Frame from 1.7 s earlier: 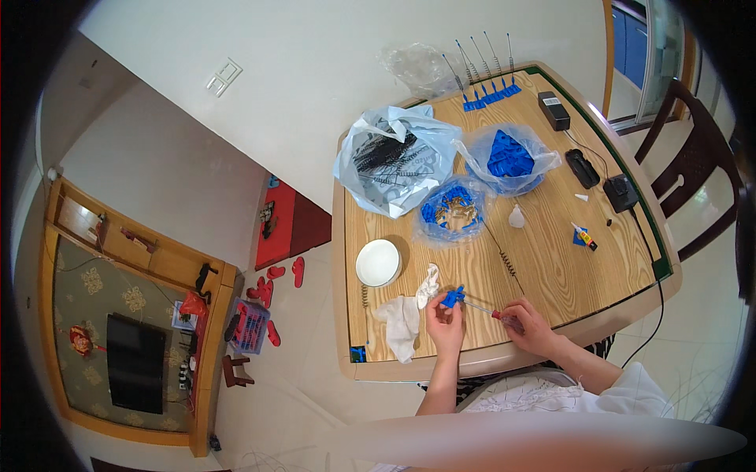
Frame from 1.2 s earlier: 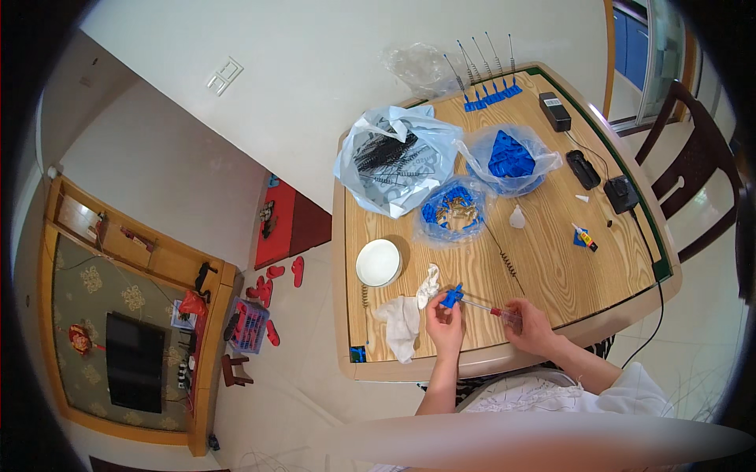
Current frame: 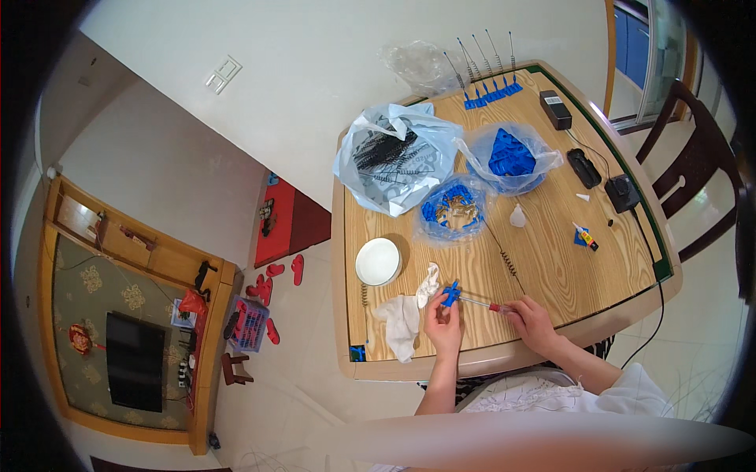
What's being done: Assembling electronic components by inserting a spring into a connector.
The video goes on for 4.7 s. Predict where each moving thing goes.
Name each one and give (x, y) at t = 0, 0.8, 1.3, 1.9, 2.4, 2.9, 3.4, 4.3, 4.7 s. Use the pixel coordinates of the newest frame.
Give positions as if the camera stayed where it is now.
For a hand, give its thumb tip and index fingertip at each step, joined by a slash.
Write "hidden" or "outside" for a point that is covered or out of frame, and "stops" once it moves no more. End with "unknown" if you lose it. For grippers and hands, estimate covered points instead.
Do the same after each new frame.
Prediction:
left hand: (455, 304)/(445, 295) (455, 304)/(449, 294) (456, 304)/(449, 294) (457, 304)/(451, 294) (457, 304)/(451, 295) (453, 304)/(448, 297) (436, 296)/(441, 287) (445, 287)/(461, 292) (444, 285)/(459, 293)
right hand: (508, 320)/(509, 303) (510, 317)/(510, 302) (509, 319)/(510, 303) (508, 317)/(509, 305) (509, 315)/(506, 302) (502, 318)/(494, 307) (509, 322)/(492, 309) (516, 329)/(496, 315) (513, 330)/(494, 316)

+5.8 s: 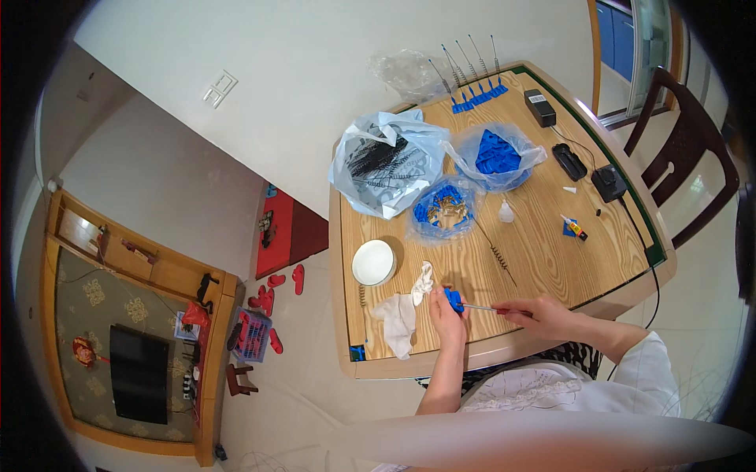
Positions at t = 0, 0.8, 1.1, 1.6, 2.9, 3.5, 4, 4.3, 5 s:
blue plastic connector: (454, 300) (466, 299) (485, 308) (476, 312) (454, 298) (464, 300) (464, 303) (461, 293) (465, 290)
red-handled screwdriver: (499, 309) (547, 247) (549, 253) stops
left hand: (436, 287)/(449, 288) (477, 304)/(462, 283) (495, 313)/(487, 291) (462, 296)/(480, 297) (446, 286)/(460, 296) (444, 291)/(466, 296) (443, 295)/(465, 300) (454, 295)/(456, 286) (466, 289)/(462, 279)
right hand: (509, 314)/(495, 301) (553, 267)/(550, 244) (490, 301)/(488, 290) (470, 297)/(481, 293) (461, 281)/(456, 279) (460, 297)/(462, 290) (463, 303)/(467, 297) (464, 297)/(466, 289) (493, 250)/(499, 246)

